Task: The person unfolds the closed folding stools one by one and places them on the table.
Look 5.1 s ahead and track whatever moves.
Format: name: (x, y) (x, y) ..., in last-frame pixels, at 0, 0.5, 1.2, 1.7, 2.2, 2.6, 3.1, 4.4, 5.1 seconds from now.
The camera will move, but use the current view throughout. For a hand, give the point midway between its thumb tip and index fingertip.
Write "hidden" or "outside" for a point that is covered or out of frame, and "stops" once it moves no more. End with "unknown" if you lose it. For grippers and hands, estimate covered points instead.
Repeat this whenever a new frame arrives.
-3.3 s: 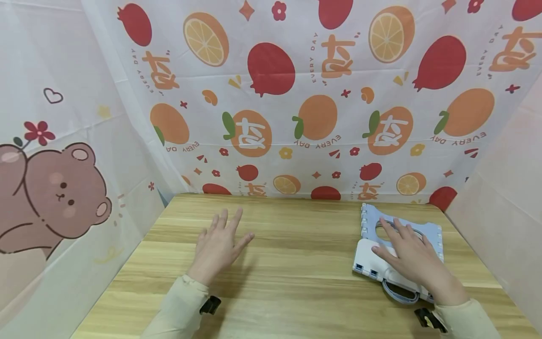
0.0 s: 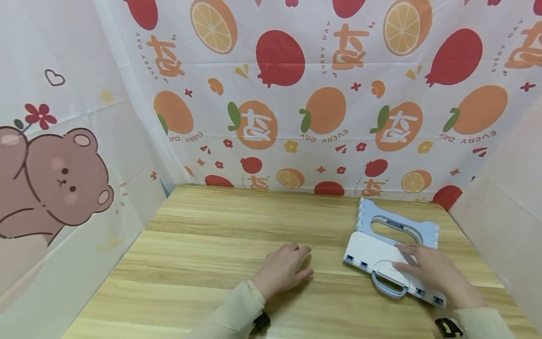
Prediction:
blue and white folding stool: (394, 248) (383, 247) (359, 250) (344, 250) (333, 251) (327, 254) (317, 257) (301, 256) (302, 256)
left hand: (297, 263) (295, 261) (290, 254) (283, 247) (274, 242) (267, 238) (259, 236) (243, 249) (242, 249)
right hand: (381, 257) (369, 257) (345, 258) (330, 262) (320, 266) (312, 271) (297, 280) (301, 291) (303, 296)

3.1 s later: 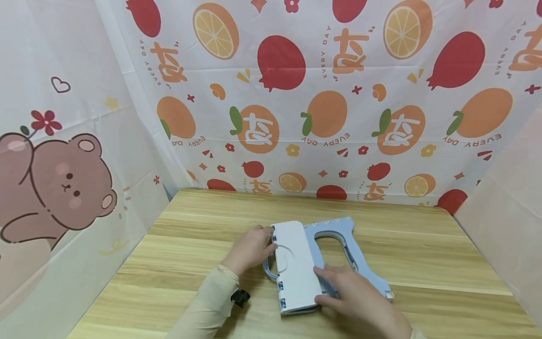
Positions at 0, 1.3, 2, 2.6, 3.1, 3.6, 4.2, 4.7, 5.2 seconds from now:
blue and white folding stool: (319, 262) (303, 261) (303, 261) (304, 254) (303, 246) (301, 242) (299, 239) stops
left hand: (260, 241) (245, 253) (243, 254) (246, 239) (248, 225) (248, 212) (253, 201) (258, 200) (261, 199)
right hand: (299, 286) (303, 297) (305, 302) (307, 295) (306, 289) (301, 283) (295, 280) (292, 280) (288, 279)

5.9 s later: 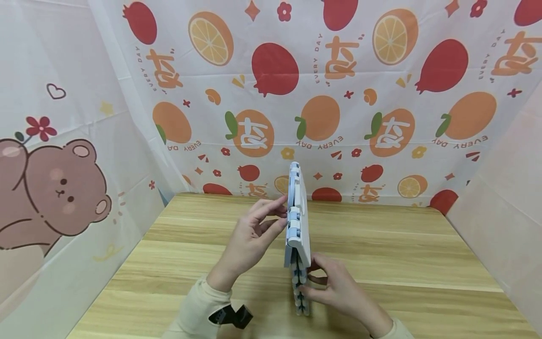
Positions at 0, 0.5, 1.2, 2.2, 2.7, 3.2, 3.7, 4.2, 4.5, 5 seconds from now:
left hand: (274, 210) (281, 216) (279, 251) (289, 273) (287, 273) (281, 270) (279, 269) (276, 269) stops
right hand: (283, 276) (285, 274) (287, 274) (286, 281) (288, 280) (294, 277) (300, 277) (306, 276) (309, 275) (313, 276)

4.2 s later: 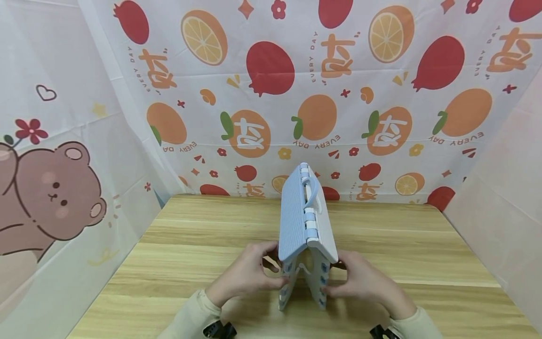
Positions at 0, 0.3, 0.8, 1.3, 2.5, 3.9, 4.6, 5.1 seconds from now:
left hand: (275, 271) (274, 270) (272, 270) (270, 268) (265, 267) (253, 241) (268, 211) (274, 217)
right hand: (305, 277) (308, 276) (313, 276) (314, 275) (318, 273) (337, 254) (333, 222) (320, 225)

